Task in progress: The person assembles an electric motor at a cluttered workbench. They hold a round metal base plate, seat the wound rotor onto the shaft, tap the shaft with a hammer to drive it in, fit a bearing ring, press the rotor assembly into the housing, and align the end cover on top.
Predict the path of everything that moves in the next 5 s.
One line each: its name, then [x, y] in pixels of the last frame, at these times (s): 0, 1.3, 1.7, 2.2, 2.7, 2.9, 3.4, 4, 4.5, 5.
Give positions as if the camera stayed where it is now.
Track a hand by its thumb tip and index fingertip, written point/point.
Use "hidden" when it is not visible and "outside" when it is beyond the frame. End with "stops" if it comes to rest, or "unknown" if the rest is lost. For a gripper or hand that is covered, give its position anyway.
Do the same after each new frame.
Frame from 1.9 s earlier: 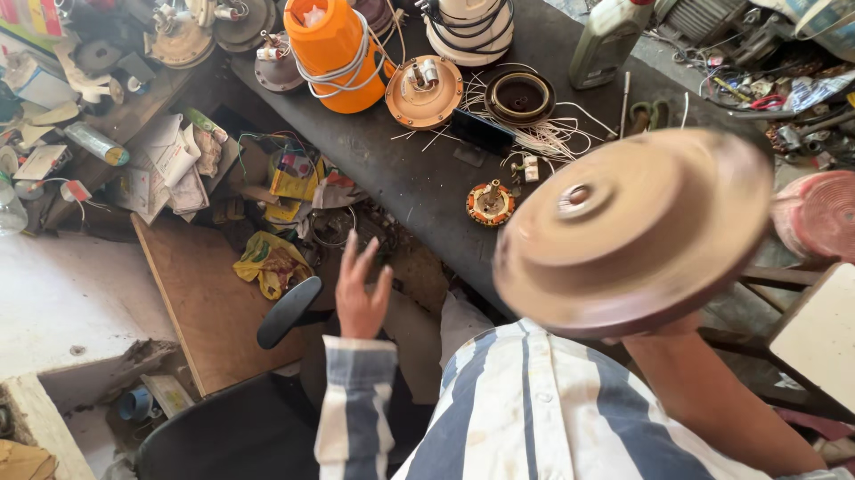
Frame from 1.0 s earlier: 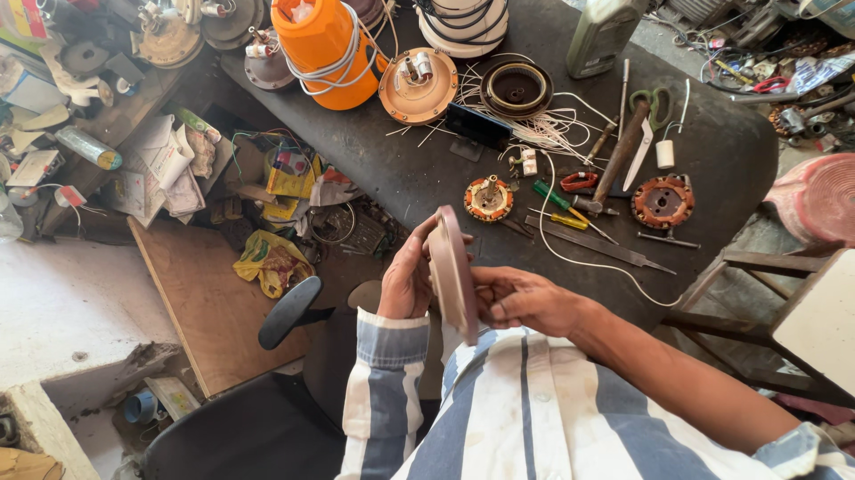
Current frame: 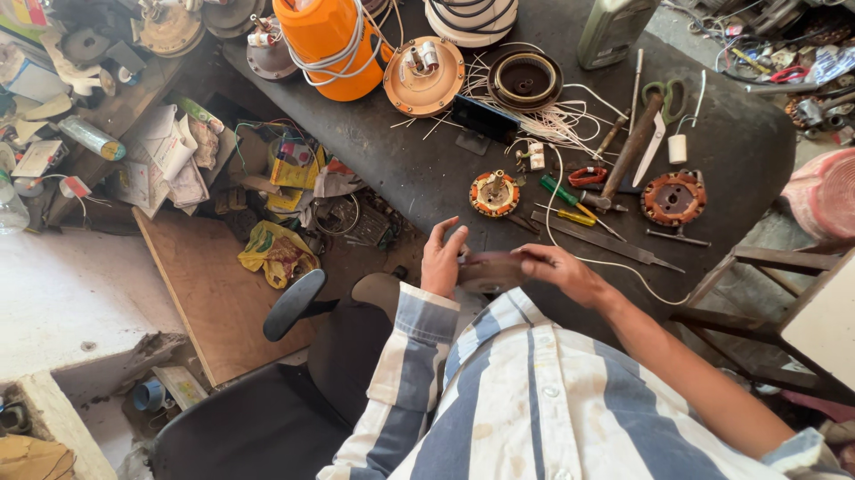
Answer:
round brown metal motor cover: [492, 271] [511, 193] [508, 197] [505, 204] [511, 218] [508, 219] [508, 211] [508, 217] [502, 221] [499, 213]
left hand: [464, 227]/[460, 216] [476, 179]/[469, 167] [478, 186]/[472, 171] [487, 194]/[491, 184] [496, 212]/[498, 196] [489, 225]/[481, 183] [499, 209]/[488, 181] [495, 218]/[489, 195] [487, 222]/[484, 203] [480, 204]/[485, 196]
right hand: [525, 262]/[512, 260] [527, 159]/[529, 160] [528, 167]/[530, 169] [530, 182]/[532, 180] [534, 200]/[539, 194] [527, 207]/[542, 200] [528, 200]/[541, 197] [522, 219]/[538, 211] [518, 227]/[536, 217] [526, 222]/[533, 212]

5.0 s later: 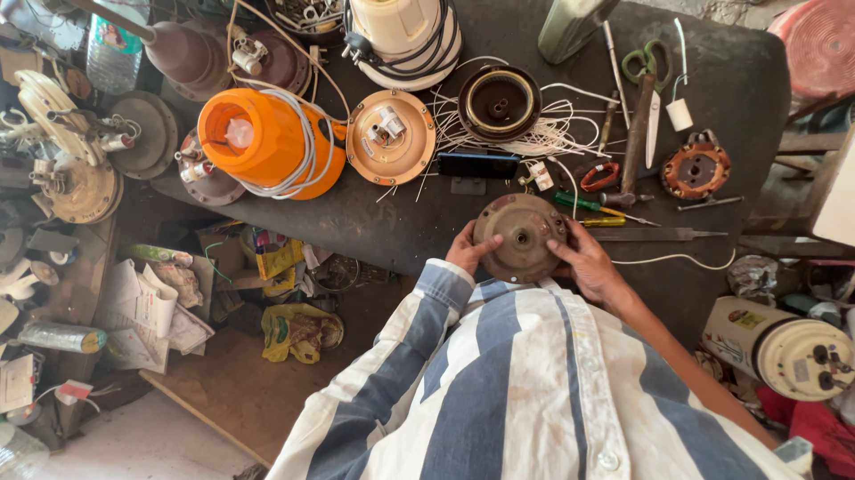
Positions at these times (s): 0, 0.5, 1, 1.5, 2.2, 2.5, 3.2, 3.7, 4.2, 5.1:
round brown metal motor cover: [520, 237] [436, 232] [429, 258] [430, 239] [423, 237] [419, 245] [414, 245] [429, 218] [432, 220] [432, 238]
copper-wound rotor with brass shaft: hidden [509, 235] [511, 239] [511, 240] [509, 239] [508, 241] [511, 248] [527, 242] [531, 236] [525, 243]
left hand: [498, 237]/[495, 221] [412, 242]/[411, 226] [407, 263]/[404, 251] [413, 239]/[407, 228] [396, 232]/[371, 220] [390, 239]/[367, 226] [381, 249]/[373, 220] [395, 227]/[380, 200] [404, 232]/[384, 201] [442, 261]/[394, 225]
right hand: [555, 241]/[552, 220] [521, 240]/[520, 215] [520, 252]/[518, 229] [520, 252]/[518, 232] [517, 258]/[517, 243] [511, 263]/[510, 248] [510, 270]/[509, 251] [526, 244]/[533, 232] [531, 228]/[536, 216] [515, 237]/[530, 223]

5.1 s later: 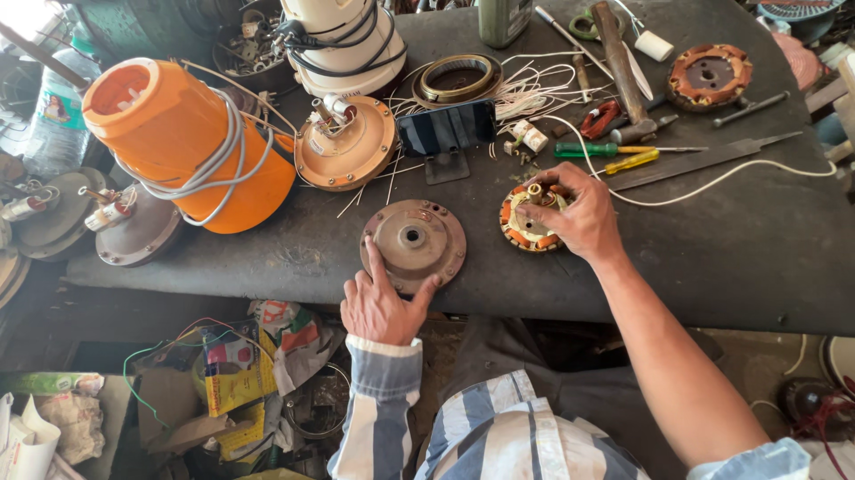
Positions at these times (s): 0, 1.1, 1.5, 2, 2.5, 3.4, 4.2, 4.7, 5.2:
round brown metal motor cover: [414, 245] [412, 215] [354, 204] [347, 219] [422, 189] [491, 165] [534, 170] [526, 159] [530, 154]
left hand: [436, 278]/[361, 237] [422, 238]/[387, 191] [327, 213]/[318, 195] [325, 238]/[324, 220] [394, 210]/[392, 187] [470, 181]/[457, 143] [514, 197]/[509, 151] [506, 184]/[500, 138] [508, 178]/[504, 131]
right hand: [519, 210]/[531, 187] [515, 213]/[524, 180] [513, 207]/[529, 184] [513, 208]/[524, 190] [514, 206]/[524, 186] [513, 205]/[525, 181] [515, 197]/[527, 174] [520, 192]/[529, 168] [518, 194]/[528, 167]

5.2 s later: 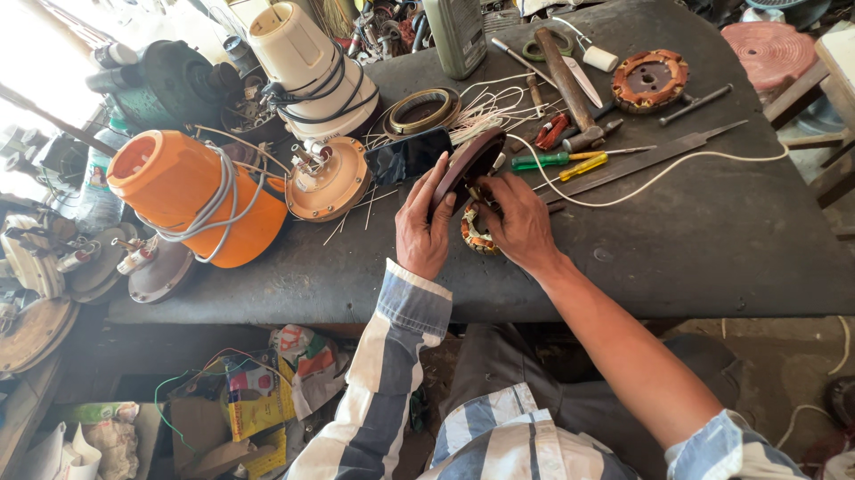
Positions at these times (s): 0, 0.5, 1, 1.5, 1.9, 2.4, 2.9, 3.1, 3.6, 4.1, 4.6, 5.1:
round brown metal motor cover: [469, 168] [484, 168] [496, 184] [483, 188] [485, 199] [497, 198] [494, 201] [495, 204] [496, 213] [501, 222] [511, 263] [509, 243]
copper-wound rotor with brass shaft: [481, 225] [482, 226] [491, 237] [500, 240] [497, 226] [493, 210] [490, 194] [489, 194] [485, 199] [500, 217] [522, 289] [514, 237]
left hand: [453, 191]/[443, 151] [467, 196]/[459, 156] [483, 224]/[492, 176] [487, 236]/[502, 194] [497, 250]/[515, 218] [515, 249]/[530, 219] [507, 261]/[495, 211] [506, 262]/[487, 213] [475, 231]/[429, 195] [471, 229]/[433, 198] [501, 294]/[443, 238] [490, 252]/[452, 214]
right hand: [477, 205]/[481, 180] [481, 203]/[483, 178] [488, 209]/[500, 175] [495, 205]/[510, 169] [508, 209]/[522, 186] [517, 207]/[533, 179] [518, 210]/[526, 178] [533, 198]/[534, 170] [533, 192]/[535, 174] [545, 207]/[536, 177] [577, 245]/[560, 213] [554, 220]/[545, 193]

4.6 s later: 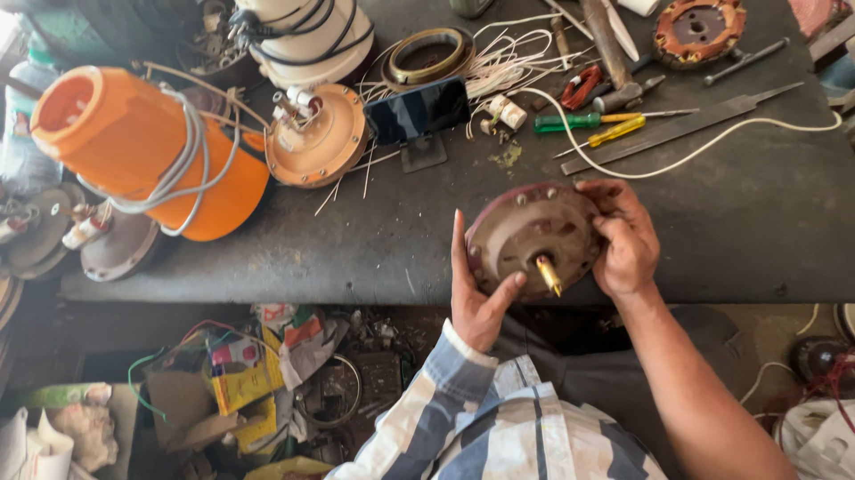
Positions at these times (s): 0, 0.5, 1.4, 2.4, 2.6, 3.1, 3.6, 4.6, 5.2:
round brown metal motor cover: [533, 240] [531, 216] [534, 212] [533, 210] [533, 210] [531, 216] [537, 217] [533, 217] [537, 225]
copper-wound rotor with brass shaft: [545, 268] [537, 210] [537, 195] [535, 192] [536, 193] [541, 199] [548, 201] [543, 204] [555, 236]
wooden-handled hammer: [604, 44] [604, 44] [662, 13] [612, 220] [630, 191] [592, 225] [599, 226] [735, 257] [772, 285]
left hand: [526, 276]/[458, 211] [513, 228]/[465, 182] [502, 207]/[469, 173] [504, 203]/[471, 171] [505, 206]/[470, 173] [511, 208]/[473, 171] [512, 207]/[474, 170] [516, 222]/[466, 166] [523, 246]/[467, 173]
right hand: [604, 220]/[588, 183] [583, 192]/[573, 160] [633, 51]/[655, 39] [652, 268]/[641, 189] [633, 253]/[628, 169] [642, 259]/[642, 177] [626, 280]/[618, 193] [748, 303]/[754, 243] [566, 248]/[575, 163]

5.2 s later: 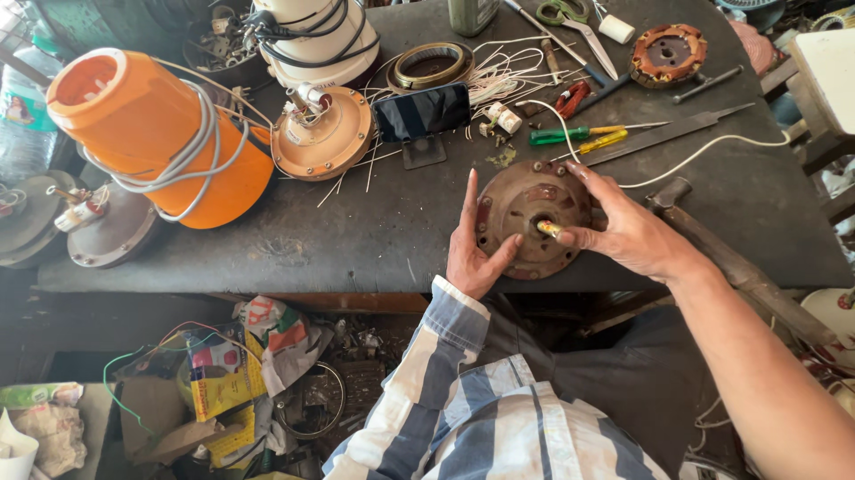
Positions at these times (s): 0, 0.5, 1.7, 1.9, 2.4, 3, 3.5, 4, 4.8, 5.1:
round brown metal motor cover: [533, 219] [537, 223] [592, 238] [597, 235] [595, 234] [594, 218] [627, 248] [565, 205] [489, 182] [490, 178]
copper-wound rotor with brass shaft: [549, 229] [557, 244] [617, 253] [613, 252] [619, 253] [654, 229] [660, 219] [563, 226] [492, 185] [494, 182]
long white wire: [641, 184] [641, 184] [641, 184] [641, 184] [641, 184] [641, 184] [641, 184] [641, 184] [673, 177] [654, 182]
left hand: [519, 239]/[469, 169] [527, 254]/[469, 185] [589, 279]/[582, 231] [593, 279]/[587, 232] [596, 279]/[578, 232] [628, 291]/[615, 193] [663, 253]/[667, 154] [555, 218]/[534, 165] [446, 149]/[450, 140] [452, 155]/[442, 131]
right hand: [561, 238]/[567, 165] [570, 266]/[574, 174] [627, 274]/[639, 242] [626, 266]/[620, 244] [633, 223]/[624, 231] [612, 298]/[629, 224] [586, 285]/[630, 226] [623, 167]/[613, 133] [557, 119]/[564, 101] [677, 87]/[687, 57]

